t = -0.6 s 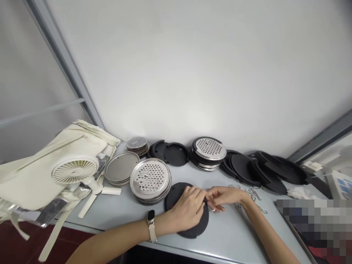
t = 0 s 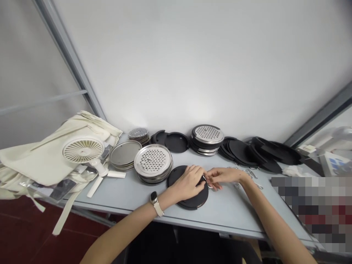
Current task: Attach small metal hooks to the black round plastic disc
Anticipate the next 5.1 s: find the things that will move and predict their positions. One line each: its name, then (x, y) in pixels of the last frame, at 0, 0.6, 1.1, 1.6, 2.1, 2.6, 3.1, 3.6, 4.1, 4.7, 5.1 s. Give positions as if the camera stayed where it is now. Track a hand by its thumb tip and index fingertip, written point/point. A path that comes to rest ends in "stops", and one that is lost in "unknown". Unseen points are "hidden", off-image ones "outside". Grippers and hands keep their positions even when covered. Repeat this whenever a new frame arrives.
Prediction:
right hand: (209, 184)/(212, 188) (210, 186)/(213, 189) (211, 184)/(215, 191) (210, 184)/(217, 191) (208, 183)/(216, 193) (209, 184)/(217, 194) (211, 184)/(216, 192) (211, 184)/(216, 190) (211, 184)/(215, 189) (207, 179)/(211, 190) (208, 183)/(214, 193)

